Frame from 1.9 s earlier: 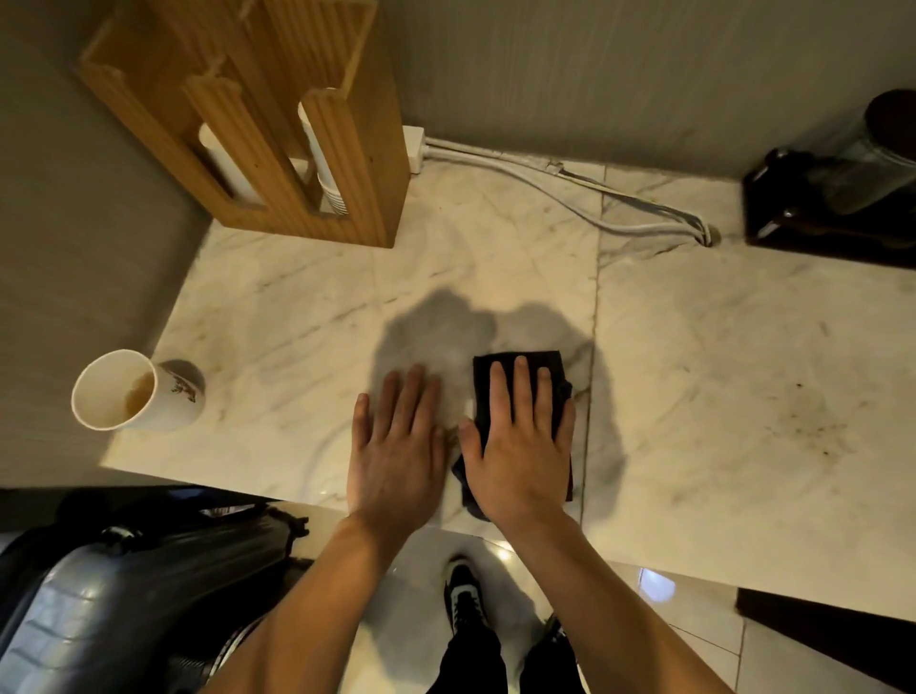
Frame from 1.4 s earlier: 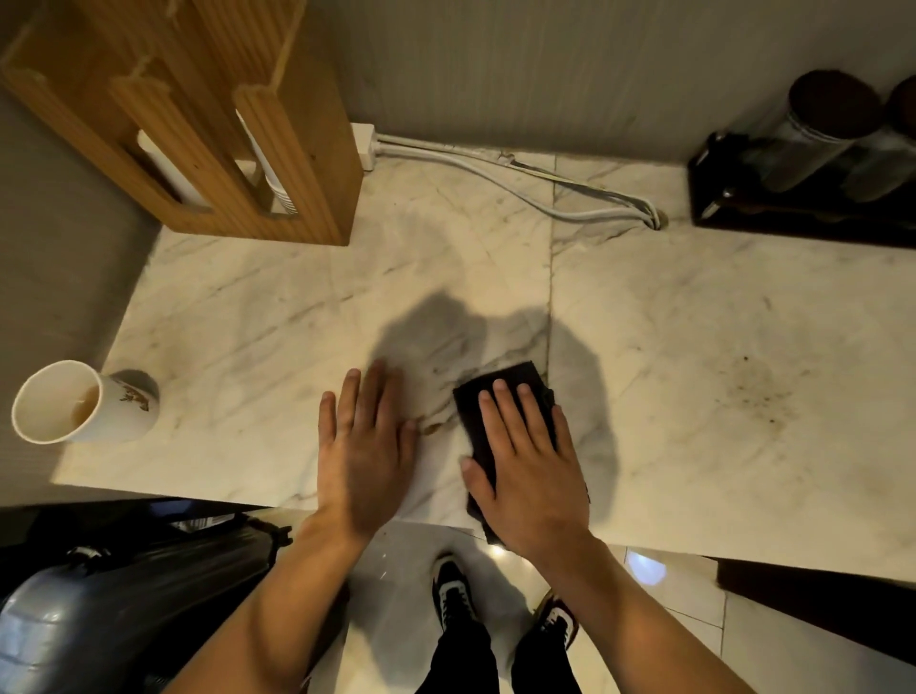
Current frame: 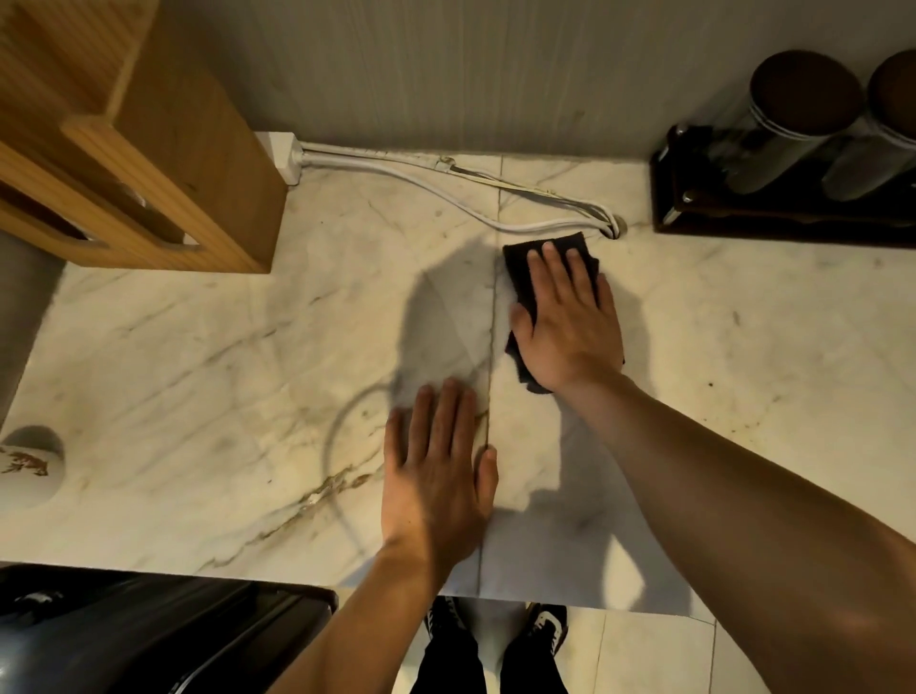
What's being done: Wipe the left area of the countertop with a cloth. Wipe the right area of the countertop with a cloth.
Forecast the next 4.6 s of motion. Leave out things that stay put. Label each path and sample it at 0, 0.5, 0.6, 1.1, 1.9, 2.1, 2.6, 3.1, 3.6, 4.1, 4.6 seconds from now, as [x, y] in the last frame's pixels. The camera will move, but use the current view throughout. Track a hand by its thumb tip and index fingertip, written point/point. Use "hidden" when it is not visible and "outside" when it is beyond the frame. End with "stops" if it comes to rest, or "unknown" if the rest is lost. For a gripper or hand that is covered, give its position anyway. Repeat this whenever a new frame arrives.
black cloth: [551, 305] [608, 361] [618, 393] [634, 519] [656, 497] [656, 453] [650, 328] [678, 300] [712, 410] [725, 508] [746, 539]
left hand: [483, 448]/[460, 395] [482, 447]/[458, 395] [482, 446]/[457, 392] [485, 450]/[457, 396] [488, 449]/[459, 391] [488, 449]/[460, 393] [487, 448]/[460, 391] [485, 447]/[459, 391] [490, 449]/[462, 389] [490, 454]/[464, 391] [580, 462]/[557, 404]
right hand: [521, 299]/[539, 250] [573, 344]/[624, 309] [578, 373]/[628, 337] [591, 507]/[635, 454] [629, 515]/[616, 442] [627, 473]/[614, 401] [618, 330]/[627, 271] [643, 289]/[684, 249] [675, 385]/[733, 354] [682, 486]/[732, 445] [702, 540]/[723, 472]

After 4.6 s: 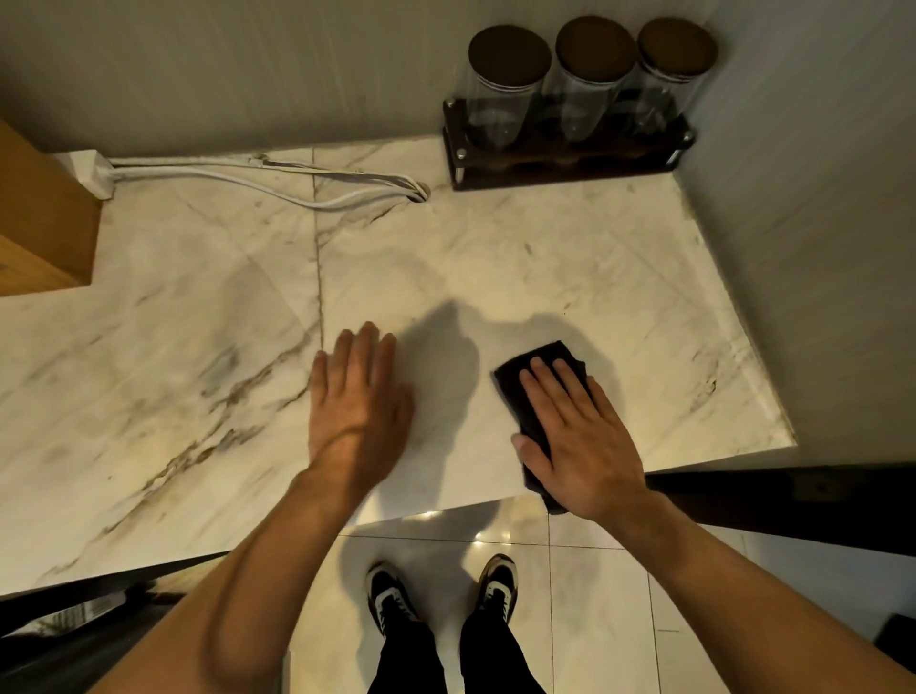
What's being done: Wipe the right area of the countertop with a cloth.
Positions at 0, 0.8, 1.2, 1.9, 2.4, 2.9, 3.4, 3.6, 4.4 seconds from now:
black cloth: [552, 419] [539, 285] [558, 233] [623, 328] [660, 410] [677, 388] [652, 311] [641, 277] [660, 235]
left hand: [402, 386]/[381, 345] [449, 383]/[426, 340] stops
right hand: [519, 430]/[529, 371] [514, 295]/[512, 246] [529, 218]/[558, 186] [601, 310]/[651, 293] [623, 395]/[664, 358] [648, 407]/[645, 351] [629, 329]/[620, 279] [618, 288]/[615, 239] [639, 222]/[668, 194]

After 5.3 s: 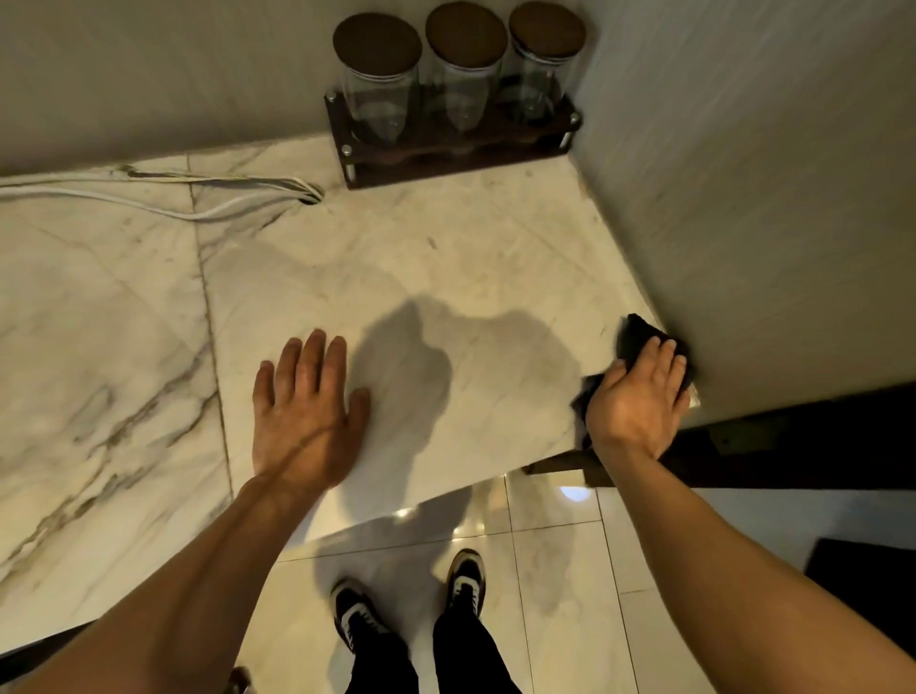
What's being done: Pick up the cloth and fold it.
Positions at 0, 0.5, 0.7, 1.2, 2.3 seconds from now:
black cloth: [634, 376] [617, 474] [563, 531] [477, 635] [137, 502]
left hand: [360, 388]/[332, 344] [367, 410]/[344, 362] [403, 446]/[373, 387] [407, 503]/[420, 515] [78, 585]/[82, 582]
right hand: [629, 364]/[662, 341] [638, 455]/[640, 447] [592, 501]/[551, 500] [487, 522]/[422, 570] [185, 440]/[169, 390]

